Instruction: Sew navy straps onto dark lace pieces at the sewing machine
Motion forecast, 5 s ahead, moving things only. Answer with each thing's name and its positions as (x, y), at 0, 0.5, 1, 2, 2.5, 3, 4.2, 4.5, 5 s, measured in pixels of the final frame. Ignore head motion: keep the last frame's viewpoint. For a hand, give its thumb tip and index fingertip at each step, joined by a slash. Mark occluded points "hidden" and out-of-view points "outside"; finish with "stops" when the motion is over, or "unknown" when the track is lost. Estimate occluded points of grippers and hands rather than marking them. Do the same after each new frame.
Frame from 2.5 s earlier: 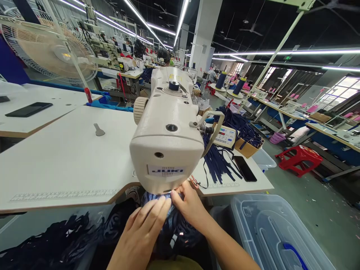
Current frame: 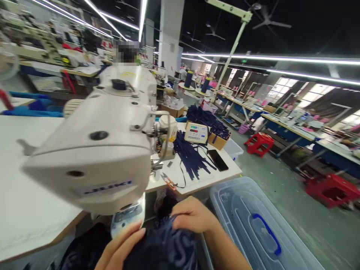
dark navy lace garment: (163, 246) (159, 241) (155, 236) (136, 249) (132, 250) (141, 245) (149, 238) (150, 239) (151, 241)
navy strap: hidden (191, 159) (176, 179) (159, 193) (160, 188) (161, 187) hidden hidden hidden
right hand: (171, 228)/(173, 234) (189, 168)/(190, 168) (174, 177)/(177, 183) (145, 214)/(144, 207) (142, 206)/(144, 200) (144, 203)/(146, 197) (137, 191)/(129, 190) (138, 193)/(130, 195) (140, 192)/(134, 195)

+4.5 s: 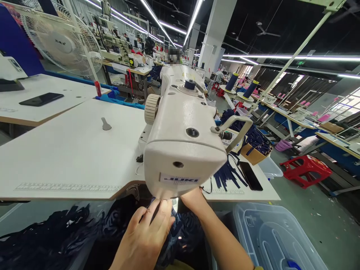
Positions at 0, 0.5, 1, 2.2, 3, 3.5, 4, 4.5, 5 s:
dark navy lace garment: (181, 232) (182, 235) (183, 233) (182, 233) (176, 240) (167, 244) (176, 232) (180, 233) (186, 221)
left hand: (170, 217)/(174, 204) (170, 219)/(173, 204) (173, 220)/(178, 206) (169, 218)/(173, 203) (165, 223)/(180, 206) (161, 236)/(159, 244) (166, 224)/(177, 209) (171, 216)/(176, 201) (167, 220)/(173, 205)
right hand: (174, 184)/(167, 183) (174, 183)/(169, 184) (174, 182)/(170, 181) (175, 181)/(169, 180) (180, 220)/(175, 228) (170, 218)/(168, 219) (179, 200)/(178, 199) (180, 195)/(180, 193) (198, 201)/(201, 202)

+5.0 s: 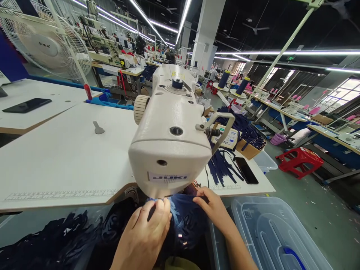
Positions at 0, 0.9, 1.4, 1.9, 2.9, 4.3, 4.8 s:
dark navy lace garment: (183, 219) (178, 225) (176, 224) (179, 227) (177, 227) (186, 231) (198, 218)
navy strap: hidden hidden hidden hidden hidden (133, 239) (118, 230)
left hand: (164, 219)/(169, 204) (155, 230)/(160, 212) (150, 230)/(167, 210) (150, 226)/(164, 208) (149, 227)/(164, 207) (110, 244)/(87, 265) unknown
right hand: (195, 198)/(197, 200) (199, 200)/(199, 195) (180, 203)/(173, 195) (174, 196)/(167, 198) (173, 194)/(170, 202) (232, 191)/(228, 194) (244, 176)/(242, 174)

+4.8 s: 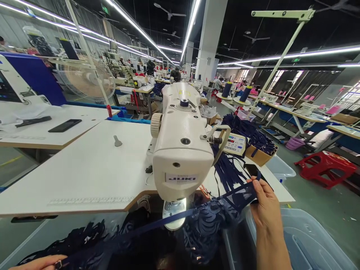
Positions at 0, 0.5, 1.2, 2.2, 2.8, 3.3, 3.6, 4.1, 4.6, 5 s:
dark navy lace garment: (209, 224) (200, 230) (177, 255) (179, 250) (182, 252) (180, 247) (180, 250) (184, 249) (181, 250) (188, 248)
navy strap: (138, 231) hidden hidden hidden hidden hidden hidden (189, 228) (189, 224) (198, 236)
right hand: (253, 181)/(252, 179) (226, 194)/(225, 192) (180, 222)/(175, 222) (185, 229)/(181, 231) (184, 238)/(182, 229) (184, 232)/(183, 241) (184, 238)/(179, 243) (183, 235)/(183, 234) (186, 231)/(182, 230) (184, 244)/(186, 242)

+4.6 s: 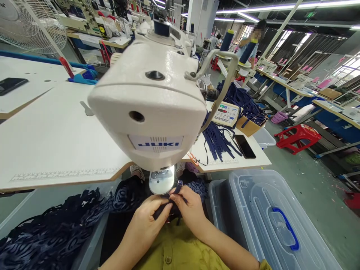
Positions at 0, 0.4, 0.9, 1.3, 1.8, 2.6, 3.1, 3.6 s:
dark navy lace garment: (169, 210) (174, 209) (173, 207) (165, 197) (173, 197) (177, 196) stops
navy strap: (177, 189) (185, 198) (186, 202) (174, 177) hidden hidden hidden hidden
left hand: (171, 206)/(172, 205) (167, 211)/(170, 205) (165, 213)/(170, 205) (159, 193)/(163, 182) (157, 200)/(170, 186) (166, 190)/(169, 175) (166, 189)/(170, 174) (165, 189)/(167, 175)
right hand: (173, 195)/(169, 195) (171, 206)/(173, 204) (173, 206)/(175, 207) (169, 183)/(167, 179) (172, 171)/(171, 165) (169, 159)/(164, 158) (169, 158)/(165, 159) (169, 159)/(163, 162)

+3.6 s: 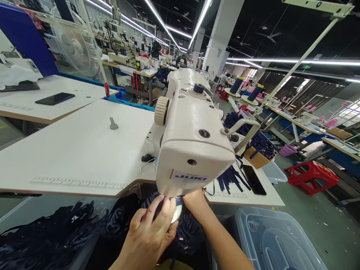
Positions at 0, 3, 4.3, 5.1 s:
dark navy lace garment: (184, 227) (175, 238) (185, 228) (182, 229)
right hand: (179, 183)/(172, 185) (178, 250)/(175, 234) (183, 196)/(175, 193) (181, 193)/(179, 201)

